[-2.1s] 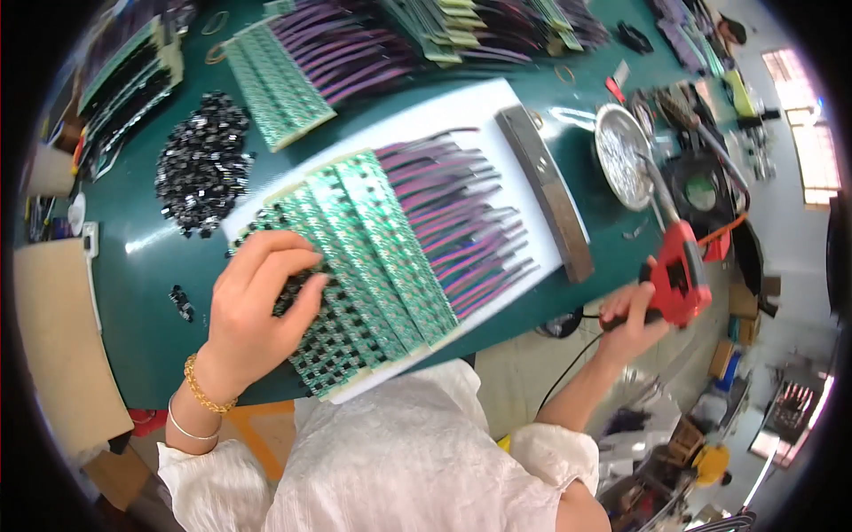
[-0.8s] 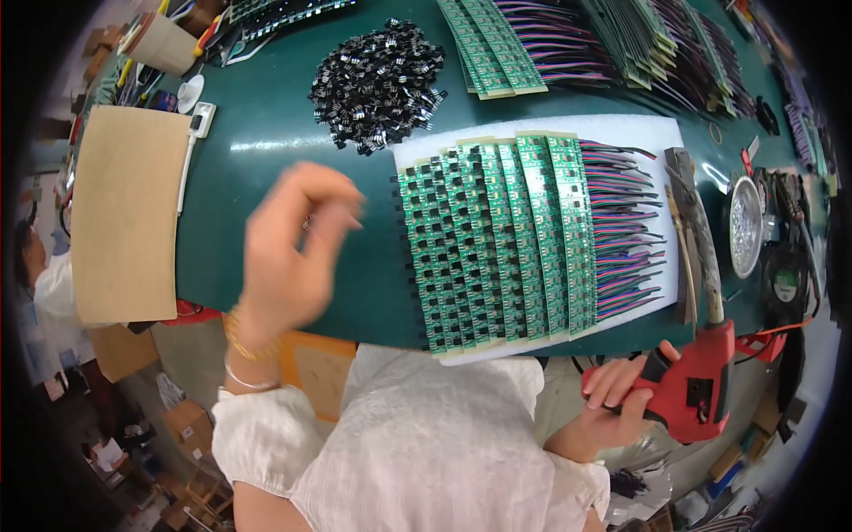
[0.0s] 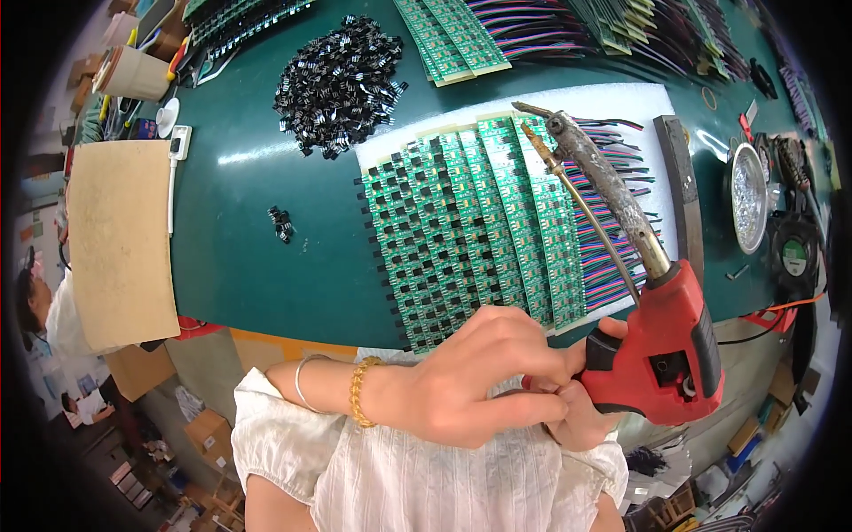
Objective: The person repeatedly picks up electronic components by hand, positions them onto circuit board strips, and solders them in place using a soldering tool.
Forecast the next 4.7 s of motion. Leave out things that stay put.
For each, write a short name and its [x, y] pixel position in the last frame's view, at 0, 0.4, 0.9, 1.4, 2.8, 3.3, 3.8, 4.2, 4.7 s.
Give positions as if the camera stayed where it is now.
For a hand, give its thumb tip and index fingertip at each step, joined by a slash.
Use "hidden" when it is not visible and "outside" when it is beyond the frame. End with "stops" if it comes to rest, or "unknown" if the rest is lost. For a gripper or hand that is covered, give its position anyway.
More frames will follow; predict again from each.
red soldering gun: [668, 306] [680, 312] [695, 379] [641, 382] [624, 386] [632, 378] [631, 383] [633, 384] [633, 390]
left hand: [525, 410]/[554, 398] [519, 385]/[547, 368] [459, 214]/[469, 199] [459, 216]/[469, 202] unknown
right hand: [543, 391]/[591, 320] [571, 362]/[570, 335] [564, 354]/[595, 300] [588, 429]/[565, 389] [588, 446]/[594, 366] [602, 435]/[587, 362] [601, 441]/[594, 363] [595, 441]/[601, 360] [596, 448]/[601, 369]

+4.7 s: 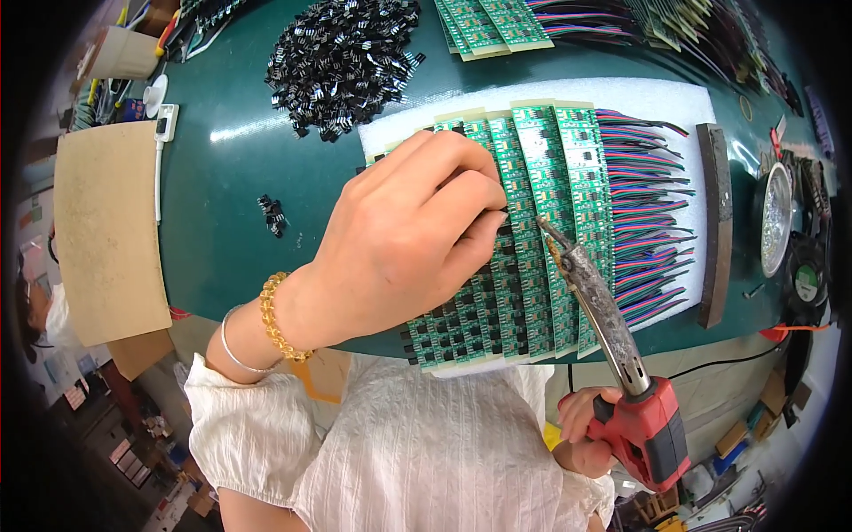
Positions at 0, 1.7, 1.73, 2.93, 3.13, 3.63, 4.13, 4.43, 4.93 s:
red soldering gun: [643, 407] [639, 407] [639, 407] [652, 402] [653, 398] [672, 370] [666, 375] [659, 369] [674, 362]
small black electronic component: [506, 211] [507, 231] [508, 230] [507, 226] [503, 224] hidden hidden hidden hidden
small black electronic component: hidden hidden hidden hidden hidden hidden [299, 204] [291, 198] [284, 180]
left hand: [474, 212]/[488, 198] [480, 233]/[492, 221] [480, 233]/[492, 220] [481, 227]/[488, 219] [481, 229]/[486, 217] [254, 224]/[246, 219] [293, 212]/[285, 212] [291, 204]/[276, 211] [282, 185]/[280, 175]
right hand: [601, 463]/[612, 381] [595, 464]/[596, 386] [595, 465]/[597, 385] [618, 454]/[613, 371] [620, 447]/[605, 391] [629, 442]/[636, 348] [621, 443]/[630, 352] [616, 439]/[626, 350] [612, 422]/[633, 337]

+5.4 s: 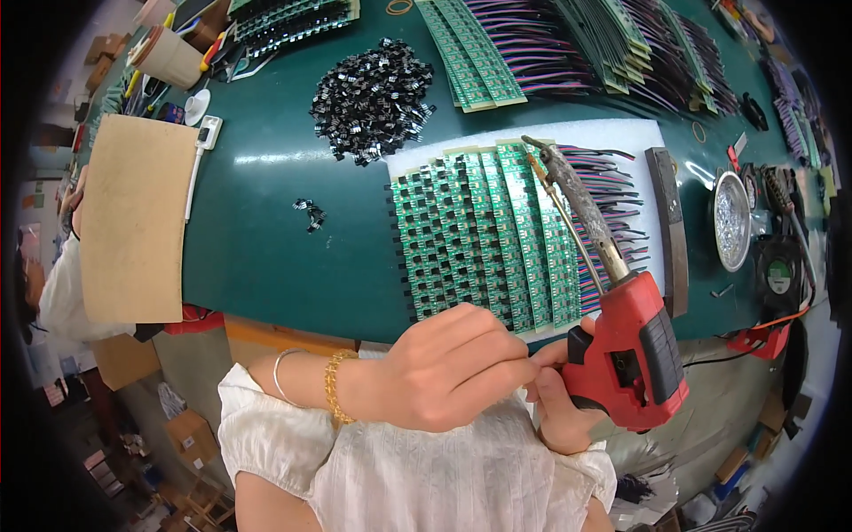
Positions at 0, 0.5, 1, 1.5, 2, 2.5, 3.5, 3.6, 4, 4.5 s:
red soldering gun: [628, 311] [630, 309] [656, 368] [624, 370] [620, 374] [622, 366] [631, 375] [640, 377] [738, 322] [729, 331]
small black electronic component: [370, 195] [427, 200] [487, 208] [487, 210] hidden hidden hidden [493, 210] [461, 206] hidden
left hand: [501, 383]/[520, 359] [493, 383]/[525, 347] [471, 213]/[478, 196] [468, 214]/[477, 199] unknown
right hand: [535, 371]/[585, 312] [536, 364]/[587, 310] [588, 398]/[568, 398] [597, 418]/[586, 363] [579, 425]/[566, 396] [592, 420]/[580, 364] [594, 430]/[592, 362] [603, 431]/[607, 361] [703, 361]/[713, 336] [703, 363]/[710, 322]

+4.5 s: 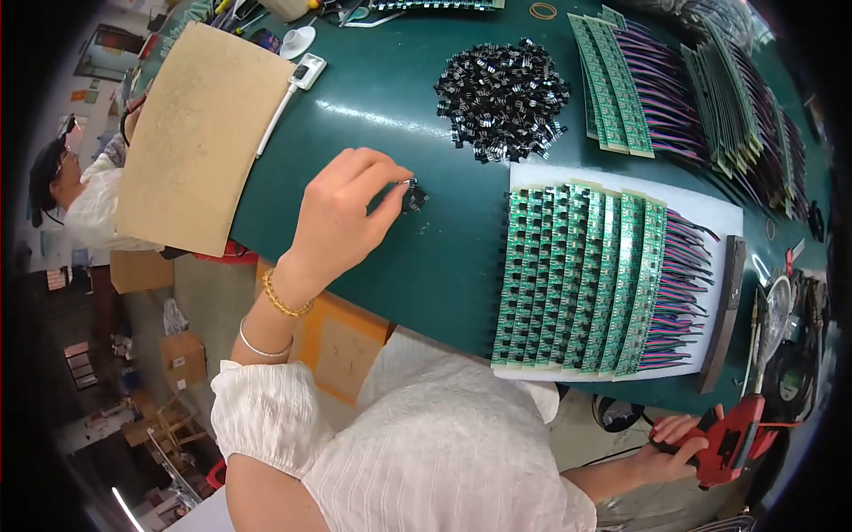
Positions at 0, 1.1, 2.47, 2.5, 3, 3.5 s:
red soldering gun: [739, 420] [701, 384] [686, 423] [685, 422] [652, 415] [650, 421]
small black electronic component: [410, 182] [592, 323] [591, 230] [589, 229] [593, 233] hidden
left hand: [399, 186]/[404, 178] [575, 321]/[617, 302] [571, 227]/[587, 219] stops
right hand: [709, 442]/[725, 406] [615, 402]/[663, 369] [609, 407]/[642, 360] [609, 414]/[641, 365] [589, 474]/[607, 409] [604, 465]/[606, 410]

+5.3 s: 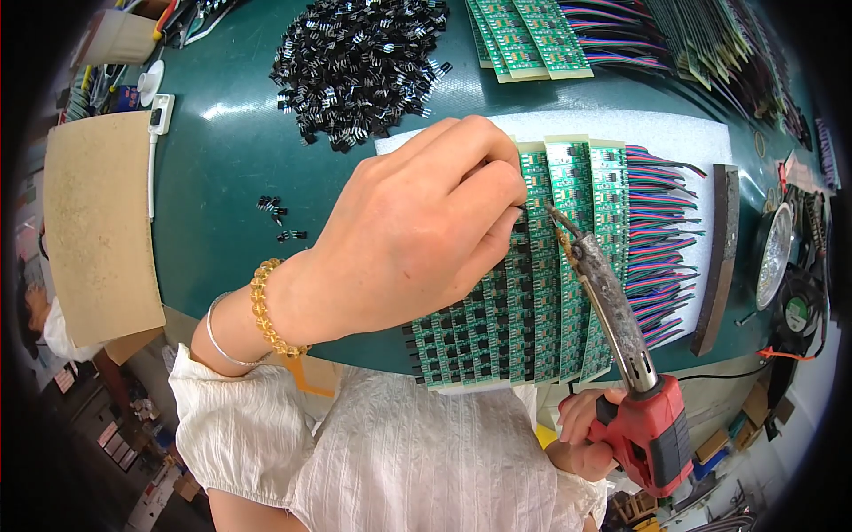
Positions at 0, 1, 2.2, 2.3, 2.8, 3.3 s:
red soldering gun: [647, 406] [667, 397] [676, 352] [677, 350] [684, 333] [665, 391]
small black electronic component: hidden hidden hidden hidden [556, 393] [512, 182]
right hand: [604, 467]/[613, 387] [616, 463]/[627, 376] [577, 425]/[617, 340] [570, 439]/[609, 342] [567, 386]/[631, 337] [622, 464]/[632, 369]

